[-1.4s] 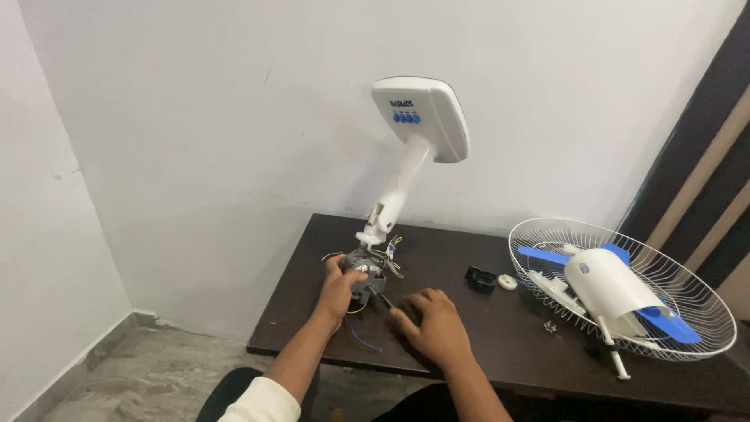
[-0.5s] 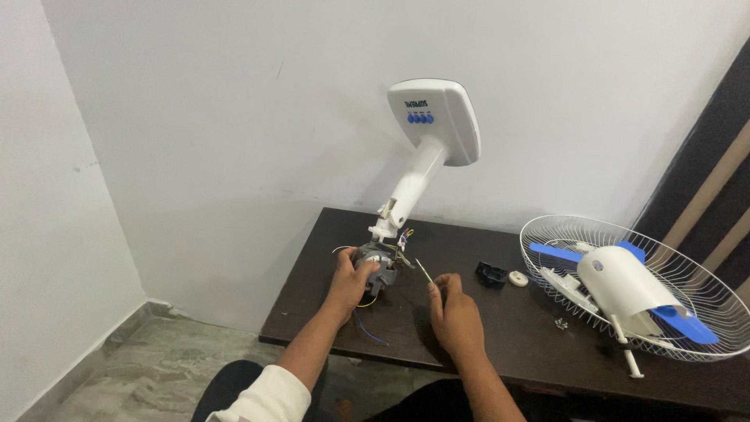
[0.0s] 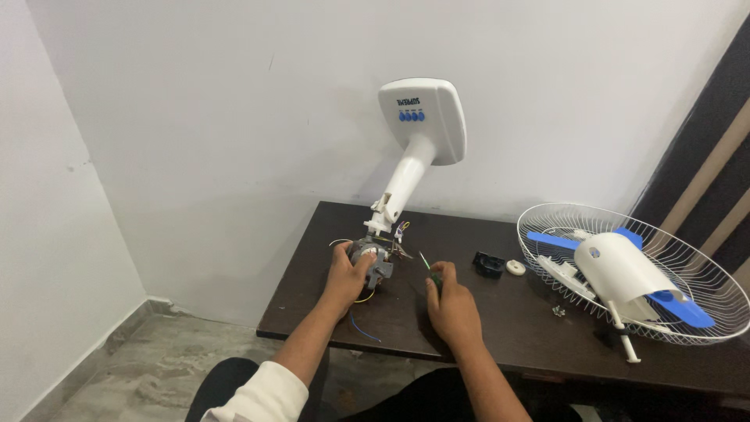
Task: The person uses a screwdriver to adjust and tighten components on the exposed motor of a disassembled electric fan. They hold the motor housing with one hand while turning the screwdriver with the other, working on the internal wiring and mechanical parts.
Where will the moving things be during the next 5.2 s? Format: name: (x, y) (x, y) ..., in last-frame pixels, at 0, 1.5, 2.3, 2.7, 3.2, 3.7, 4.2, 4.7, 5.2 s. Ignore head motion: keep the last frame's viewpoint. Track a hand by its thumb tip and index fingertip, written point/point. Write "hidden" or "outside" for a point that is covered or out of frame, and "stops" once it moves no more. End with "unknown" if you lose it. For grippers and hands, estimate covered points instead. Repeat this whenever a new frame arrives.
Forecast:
white fan stand with exposed motor: (400, 190) (413, 201) (401, 198) (413, 218) (412, 223) (415, 223) (413, 224) (420, 226) (413, 221)
green-handled screwdriver: (432, 273) (429, 278) (429, 275) (430, 278) (426, 283) (397, 304) (407, 301) stops
left hand: (372, 255)/(354, 244) (369, 252)/(361, 247) (372, 253)/(354, 247) (374, 254)/(354, 248) (378, 255)/(353, 243) (382, 259)/(362, 238) (378, 259)/(360, 244) (368, 305)/(356, 241) (369, 295)/(350, 239)
right hand: (429, 281)/(437, 269) (428, 285)/(435, 273) (429, 286)/(435, 274) (428, 287)/(435, 275) (420, 289)/(423, 278) (393, 306)/(394, 294) (404, 301)/(405, 303) (395, 305)/(400, 298) (397, 300)/(400, 293)

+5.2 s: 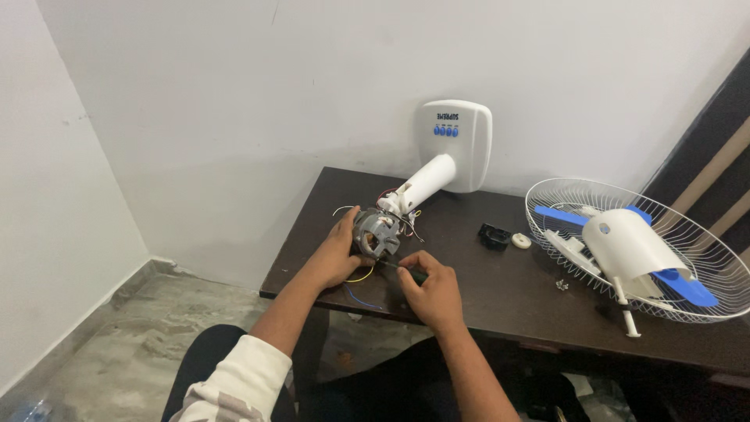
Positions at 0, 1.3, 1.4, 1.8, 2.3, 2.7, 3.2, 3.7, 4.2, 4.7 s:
left hand: (372, 262)/(353, 206) (371, 264)/(358, 208) (371, 265)/(359, 210) (372, 267)/(360, 209) (379, 256)/(354, 207) (378, 254)/(352, 208) (377, 254)/(352, 209) (378, 255)/(353, 209) (374, 242)/(354, 210) (376, 243)/(355, 211)

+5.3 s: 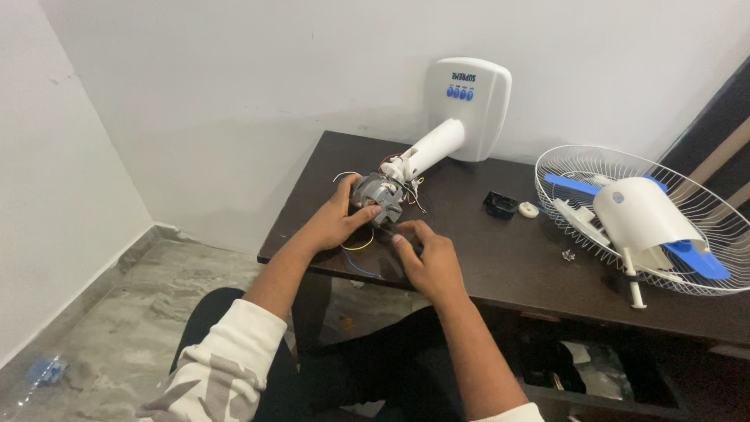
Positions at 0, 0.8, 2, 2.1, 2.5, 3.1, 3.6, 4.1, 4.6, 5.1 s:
green-handled screwdriver: (404, 238) (407, 238) (403, 239) (402, 240) (401, 239) (404, 242) (407, 244) (404, 243) (400, 244) (421, 237)
left hand: (376, 210)/(355, 178) (376, 210)/(355, 178) (374, 237)/(356, 175) stops
right hand: (398, 240)/(401, 230) (397, 235)/(405, 238) (394, 239)/(403, 235) (394, 243)/(402, 237) (407, 252)/(396, 246) (394, 244)/(402, 237) (395, 239)/(404, 238) (397, 245)/(402, 239) (405, 258)/(396, 253) (411, 227)/(410, 234)

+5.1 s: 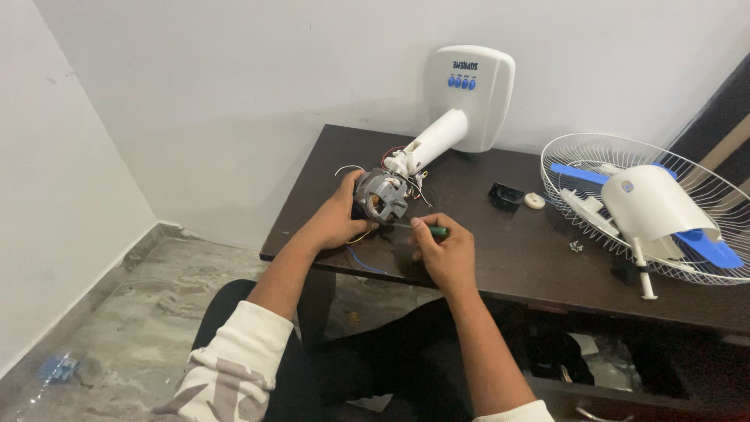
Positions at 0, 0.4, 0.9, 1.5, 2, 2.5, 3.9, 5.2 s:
left hand: (376, 227)/(359, 170) (374, 226)/(356, 169) (383, 233)/(357, 170) (387, 251)/(356, 170) (382, 240)/(357, 171) (374, 224)/(356, 172) (386, 220)/(360, 176) (383, 215)/(363, 176)
right hand: (413, 220)/(413, 227) (410, 223)/(411, 228) (409, 219)/(413, 232) (416, 215)/(420, 236) (414, 216)/(418, 232) (413, 223)/(417, 231) (420, 233)/(421, 240) (424, 237)/(431, 243)

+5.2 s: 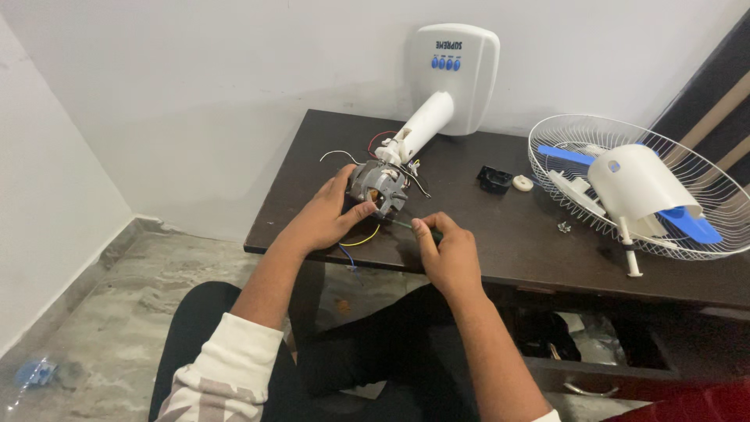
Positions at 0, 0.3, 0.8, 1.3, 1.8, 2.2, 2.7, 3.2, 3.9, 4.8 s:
right hand: (416, 226)/(423, 232) (401, 237)/(412, 227) (407, 239)/(403, 236) (404, 231)/(411, 232) (413, 220)/(413, 232) (416, 215)/(415, 236) (408, 232)/(414, 232) (406, 230)/(411, 230) (402, 234)/(412, 231) (408, 235)/(418, 228)

